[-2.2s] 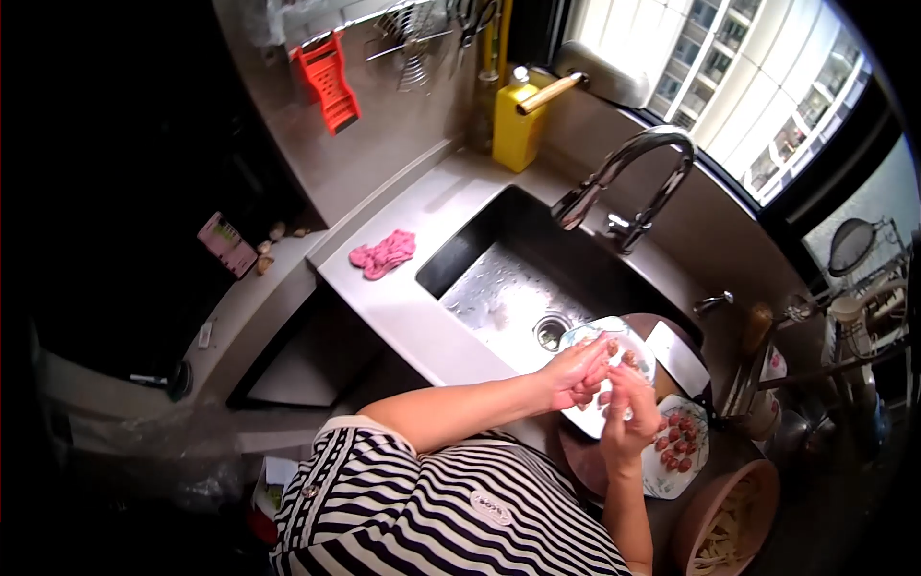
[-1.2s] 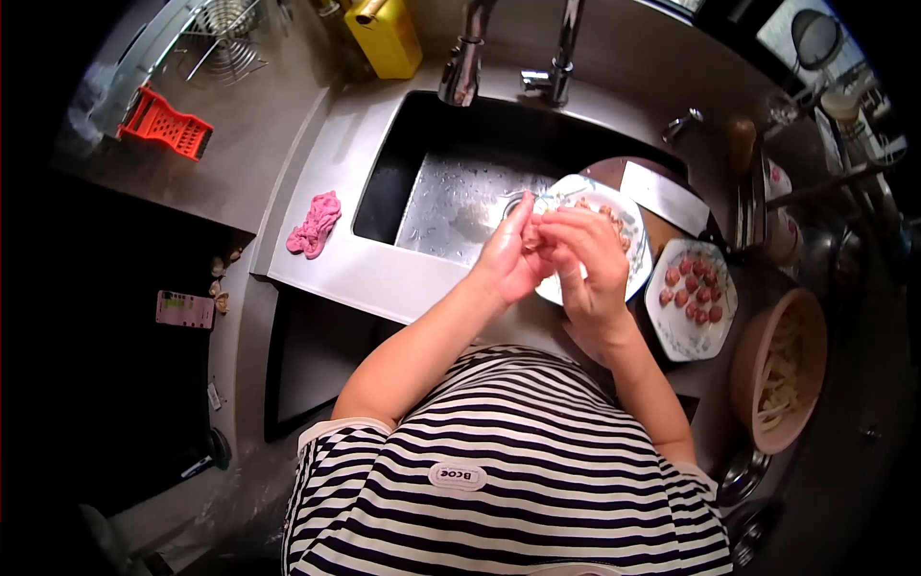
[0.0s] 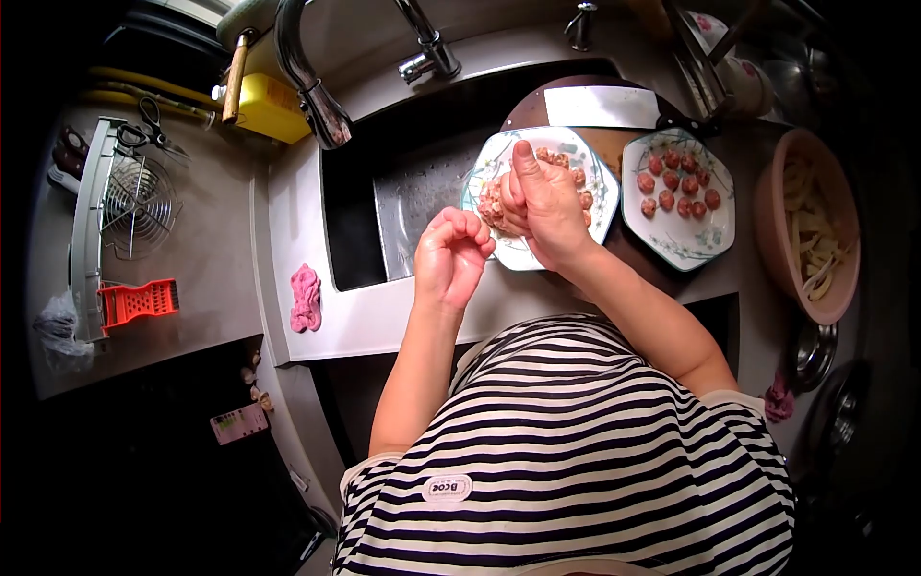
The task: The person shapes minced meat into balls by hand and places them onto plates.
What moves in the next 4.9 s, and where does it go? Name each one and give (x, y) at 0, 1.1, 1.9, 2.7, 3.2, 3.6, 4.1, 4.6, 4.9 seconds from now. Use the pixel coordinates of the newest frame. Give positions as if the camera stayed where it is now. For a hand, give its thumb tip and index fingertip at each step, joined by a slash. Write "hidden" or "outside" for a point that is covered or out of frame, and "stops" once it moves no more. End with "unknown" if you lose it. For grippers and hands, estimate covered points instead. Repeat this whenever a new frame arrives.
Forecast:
left hand: (456, 221)/(460, 225) (430, 199)/(494, 182) (422, 196)/(445, 243) (447, 204)/(488, 204) (433, 213)/(493, 235) (405, 201)/(463, 200) (426, 197)/(450, 237) (426, 196)/(481, 179) (436, 177)/(480, 147)
right hand: (528, 145)/(526, 202) (527, 165)/(494, 196) (511, 177)/(487, 206) (511, 180)/(481, 228) (529, 166)/(490, 189) (530, 166)/(527, 210) (492, 207)/(480, 214) (508, 178)/(491, 198) (451, 200)/(460, 135)

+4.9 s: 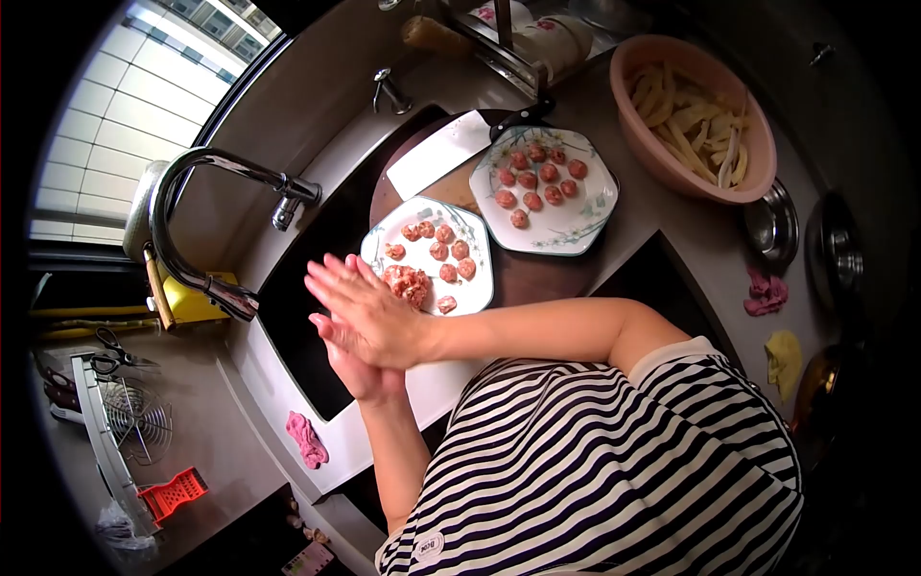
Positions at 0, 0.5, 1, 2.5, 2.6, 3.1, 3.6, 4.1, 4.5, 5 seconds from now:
left hand: (311, 320)/(336, 273) (311, 330)/(356, 276) (282, 334)/(323, 273) (306, 323)/(347, 271) (317, 321)/(360, 264) (307, 325)/(354, 277) (305, 331)/(351, 265) (322, 317)/(369, 273) (323, 316)/(372, 270) (287, 343)/(331, 276)
right hand: (324, 335)/(312, 277) (319, 363)/(294, 279) (339, 412)/(301, 329) (355, 415)/(312, 335) (337, 374)/(308, 294) (352, 379)/(321, 309) (324, 381)/(302, 303) (342, 305)/(327, 239) (354, 292)/(348, 250) (337, 422)/(295, 341)

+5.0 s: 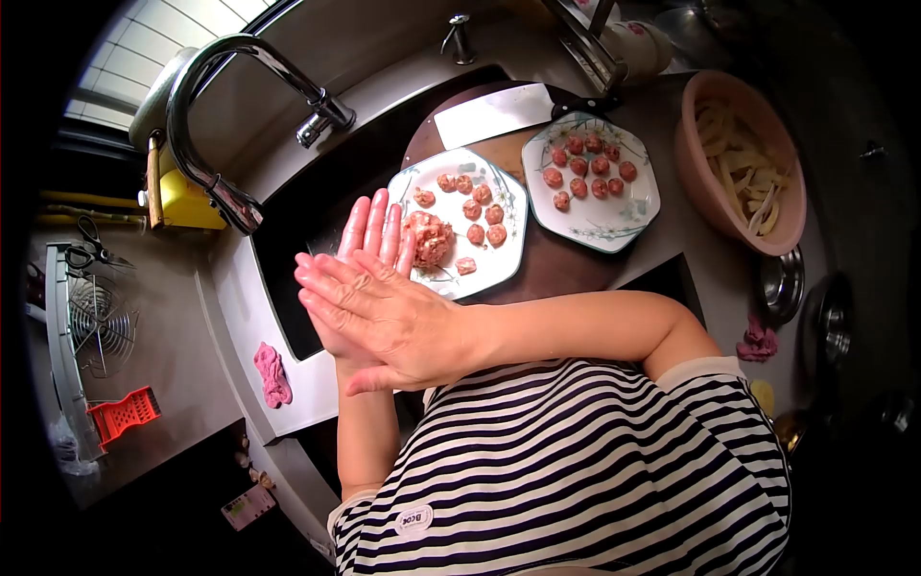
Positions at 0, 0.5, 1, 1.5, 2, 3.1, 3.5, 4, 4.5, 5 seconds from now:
raw minced meatball: hidden hidden hidden hidden hidden (416, 238) (551, 159) (564, 149) (561, 154) (559, 159)
left hand: (297, 266)/(367, 202) (306, 259)/(370, 200) (322, 254)/(390, 199) (337, 252)/(400, 210) (330, 253)/(410, 214) (382, 237)/(418, 224) (455, 196)/(467, 177) (537, 147)/(529, 139) (553, 156)/(553, 140) (556, 142)/(546, 138)
right hand: (341, 370)/(310, 266) (338, 314)/(321, 203) (327, 334)/(314, 228) (369, 288)/(358, 199) (406, 197)/(399, 178) (422, 234)/(408, 185) (560, 161)/(554, 154) (571, 159)/(568, 151) (594, 128)/(589, 120) (638, 158)/(632, 139)

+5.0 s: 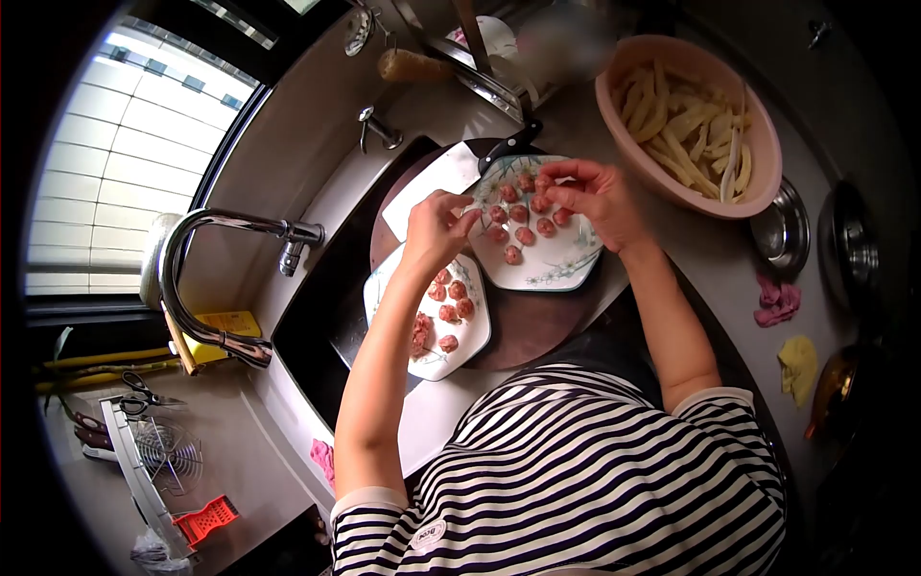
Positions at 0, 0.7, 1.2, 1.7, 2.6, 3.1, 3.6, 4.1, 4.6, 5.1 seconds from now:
raw minced meatball: (448, 312) (441, 316) (401, 378) (410, 354) hidden hidden hidden hidden hidden hidden
left hand: (476, 209)/(471, 206) (373, 383)/(382, 375) (372, 380)/(384, 370) (370, 367)/(383, 360) (338, 374)/(361, 342) (347, 371)/(380, 346) (357, 353)/(375, 358) (376, 380)/(377, 361) (348, 355)/(365, 355) (382, 390)/(365, 355)
right hand: (548, 197)/(537, 179) (437, 332)/(425, 321) (412, 328)/(404, 322) (389, 376)/(370, 374) (365, 401)/(352, 378) (363, 299)/(396, 314) (379, 429)/(365, 419) (366, 327)/(353, 352) (356, 414)/(358, 405) (386, 308)/(380, 344)

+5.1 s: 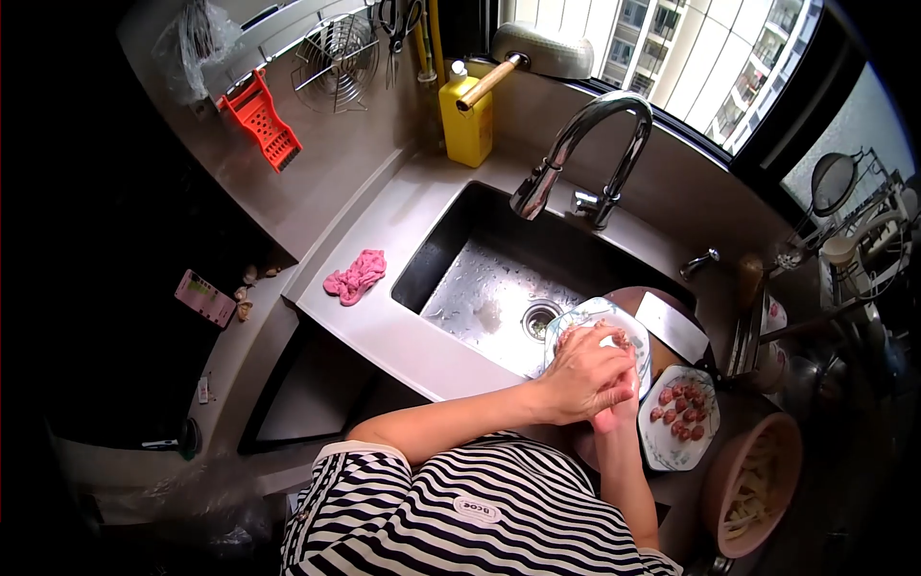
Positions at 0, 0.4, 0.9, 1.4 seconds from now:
left hand: (630, 390)/(630, 357) (582, 326)/(602, 342) (633, 378)/(623, 363) (580, 325)/(588, 351)
right hand: (633, 346)/(609, 352) (592, 369)/(584, 367) (635, 348)/(606, 341) (601, 369)/(593, 362)

